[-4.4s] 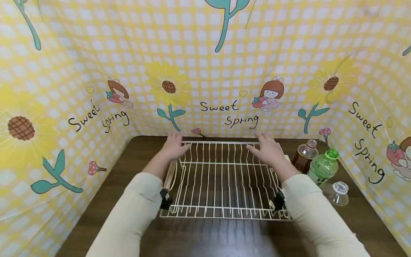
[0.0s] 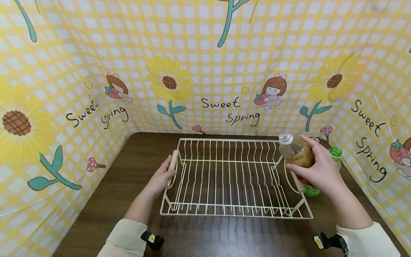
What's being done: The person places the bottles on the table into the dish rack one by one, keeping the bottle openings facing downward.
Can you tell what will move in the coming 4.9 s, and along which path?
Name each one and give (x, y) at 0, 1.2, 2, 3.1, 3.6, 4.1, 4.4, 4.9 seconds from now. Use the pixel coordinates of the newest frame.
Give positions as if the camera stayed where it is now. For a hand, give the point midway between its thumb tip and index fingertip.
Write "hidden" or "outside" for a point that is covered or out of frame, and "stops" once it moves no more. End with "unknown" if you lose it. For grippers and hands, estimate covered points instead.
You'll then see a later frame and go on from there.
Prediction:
red and yellow labeled bottle: (299, 158) (246, 152) (231, 156) (226, 147) (223, 139) (227, 140) (230, 141) (224, 142)
left hand: (168, 162) (187, 148) (219, 151) (205, 147) (201, 144) (209, 151) (213, 153) (187, 151)
right hand: (285, 149) (235, 150) (221, 158) (233, 145) (237, 145) (235, 140) (233, 138) (225, 134)

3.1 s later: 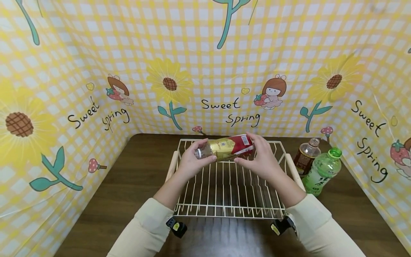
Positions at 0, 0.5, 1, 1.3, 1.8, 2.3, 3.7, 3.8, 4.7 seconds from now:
red and yellow labeled bottle: (226, 148) (222, 139) (227, 140) (229, 142) (223, 143) (209, 146) (200, 156) stops
left hand: (205, 148) (201, 144) (209, 151) (213, 154) (187, 151) (167, 159) stops
right hand: (233, 145) (237, 145) (234, 141) (233, 139) (225, 135) (209, 137) (198, 145) (199, 145) (216, 134)

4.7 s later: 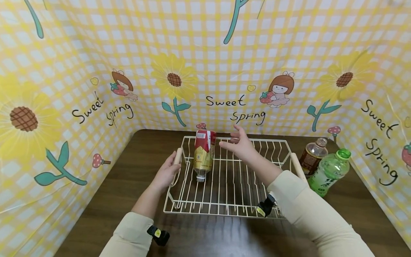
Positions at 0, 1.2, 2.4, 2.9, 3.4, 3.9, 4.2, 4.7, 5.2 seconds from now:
green tea bottle: (328, 173) (328, 173) (328, 173) (328, 173) (329, 173) (329, 172) (329, 172) (329, 168) (326, 160)
right hand: (220, 132) (274, 135) (333, 157) (336, 163) (328, 165) (326, 164) (326, 164) (325, 158) (321, 147)

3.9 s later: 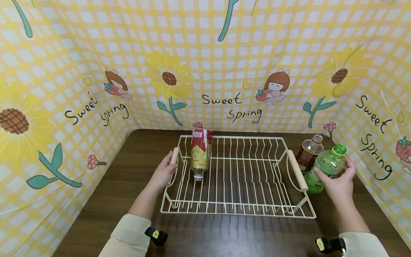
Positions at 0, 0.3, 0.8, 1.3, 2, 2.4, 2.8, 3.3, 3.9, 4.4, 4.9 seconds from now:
green tea bottle: (324, 169) (325, 169) (324, 165) (322, 158) (309, 144) (298, 137) (282, 137) (266, 143) (256, 150) (250, 154) (245, 158)
right hand: (322, 161) (322, 161) (320, 155) (317, 144) (301, 130) (290, 123) (272, 126) (255, 133) (242, 142) (236, 148) (231, 154)

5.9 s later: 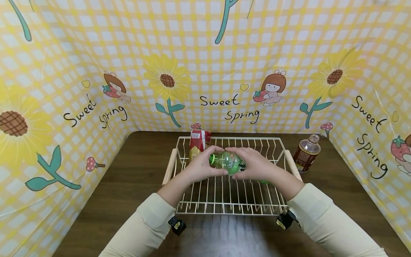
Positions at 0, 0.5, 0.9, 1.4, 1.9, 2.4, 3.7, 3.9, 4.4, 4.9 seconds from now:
green tea bottle: (236, 164) (233, 161) (226, 153) (223, 142) (226, 138) (229, 135) (231, 140) (232, 140) (232, 142) (234, 144)
left hand: (219, 160) (214, 159) (205, 152) (200, 147) (200, 146) (207, 150) (189, 148) (178, 147) (168, 156) (167, 158)
right hand: (222, 162) (223, 158) (229, 149) (233, 148) (231, 148) (229, 141) stops

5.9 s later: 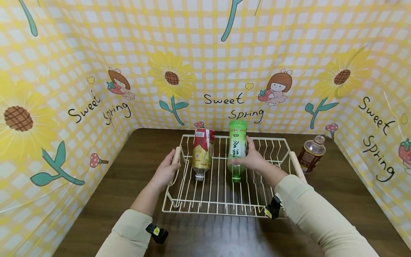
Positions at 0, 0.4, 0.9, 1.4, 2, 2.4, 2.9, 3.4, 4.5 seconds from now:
right hand: (233, 147) (233, 147) (241, 140) (254, 136) (288, 134) (300, 139) (310, 144) (308, 148) (307, 148)

